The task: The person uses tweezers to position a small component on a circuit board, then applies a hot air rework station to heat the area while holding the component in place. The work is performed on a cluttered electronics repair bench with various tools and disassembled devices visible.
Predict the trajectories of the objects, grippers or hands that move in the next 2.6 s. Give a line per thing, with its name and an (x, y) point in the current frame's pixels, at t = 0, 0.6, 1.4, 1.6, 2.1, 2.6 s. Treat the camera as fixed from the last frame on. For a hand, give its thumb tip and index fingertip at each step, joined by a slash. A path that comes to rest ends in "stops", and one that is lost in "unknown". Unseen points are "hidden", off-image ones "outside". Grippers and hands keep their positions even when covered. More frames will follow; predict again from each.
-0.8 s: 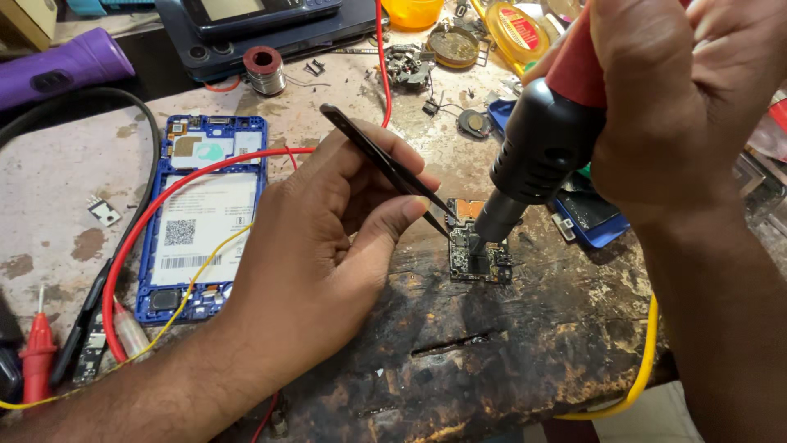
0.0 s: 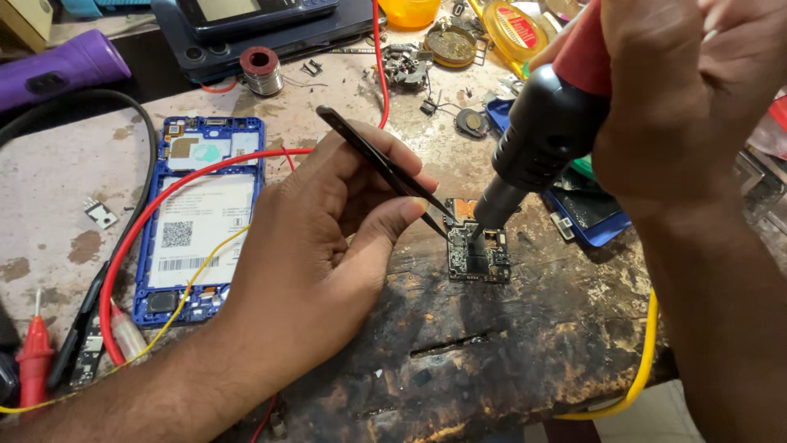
right hand: (636, 18)/(595, 91) (644, 16)/(598, 91) (641, 7)/(598, 80) (643, 4)/(603, 75) outside/(611, 62) outside/(599, 70)

